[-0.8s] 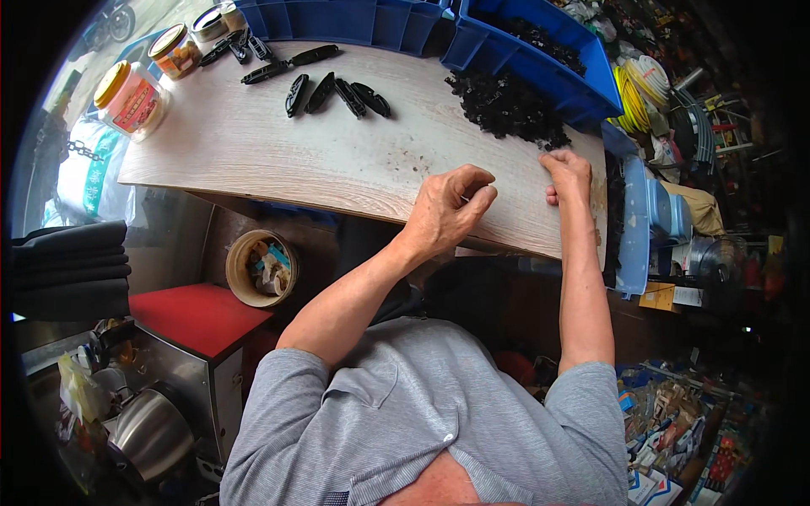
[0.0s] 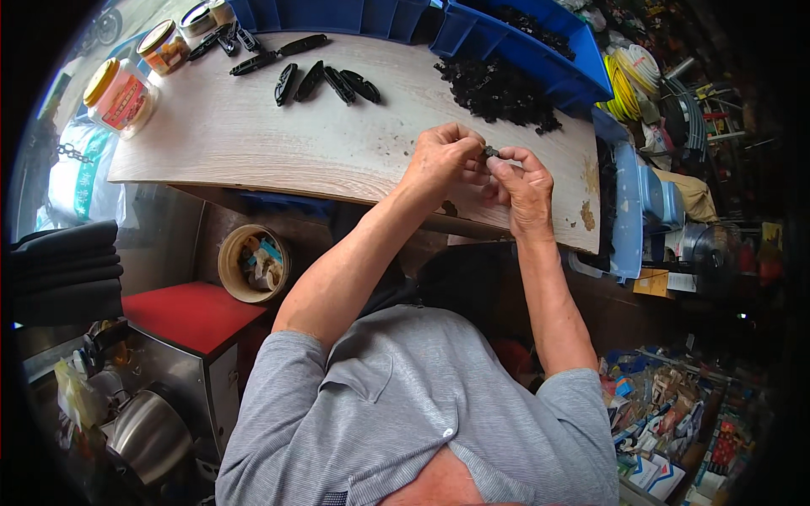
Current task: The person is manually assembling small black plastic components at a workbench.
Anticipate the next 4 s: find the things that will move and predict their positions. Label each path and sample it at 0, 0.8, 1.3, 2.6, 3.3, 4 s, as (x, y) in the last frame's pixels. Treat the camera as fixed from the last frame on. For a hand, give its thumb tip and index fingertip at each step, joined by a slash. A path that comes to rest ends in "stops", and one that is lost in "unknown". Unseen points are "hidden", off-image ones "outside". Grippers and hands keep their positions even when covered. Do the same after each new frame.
black oblong plastic housing: (361, 86) (357, 81) (393, 90) (392, 117) (441, 157) (477, 165)
left hand: (482, 144)/(482, 145) (372, 108)/(377, 94) (387, 109)/(380, 100) (402, 146)/(396, 128) (442, 166)/(439, 149) (485, 173)/(483, 163)
right hand: (493, 161)/(498, 154) (502, 158)/(503, 156) (504, 160)/(502, 158) (503, 158)/(504, 157) (513, 158)/(509, 155) (501, 165)/(505, 157)

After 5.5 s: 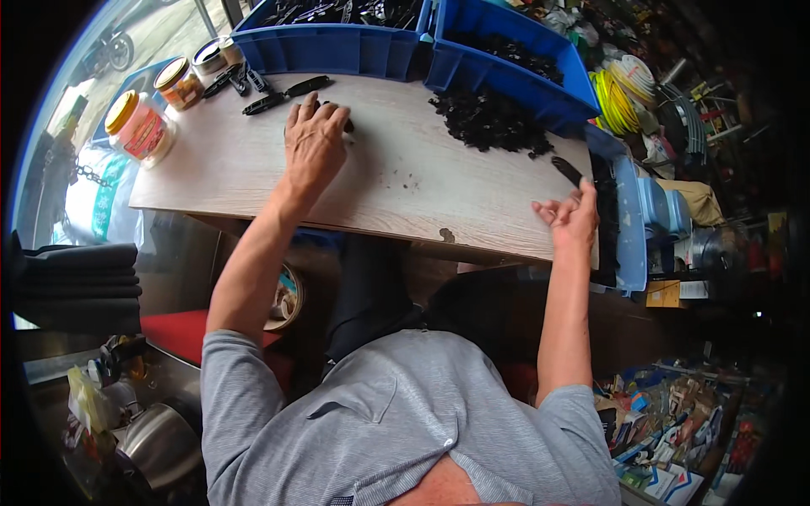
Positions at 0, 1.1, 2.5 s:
black oblong plastic housing: (346, 124) (414, 142) (410, 141)
small black plastic clip: hidden (519, 155) (478, 180)
left hand: (340, 131)/(349, 113) (416, 145)/(411, 129) (400, 149)/(394, 131)
right hand: (580, 180)/(566, 193) (520, 158)/(523, 161) (492, 180)/(492, 179)

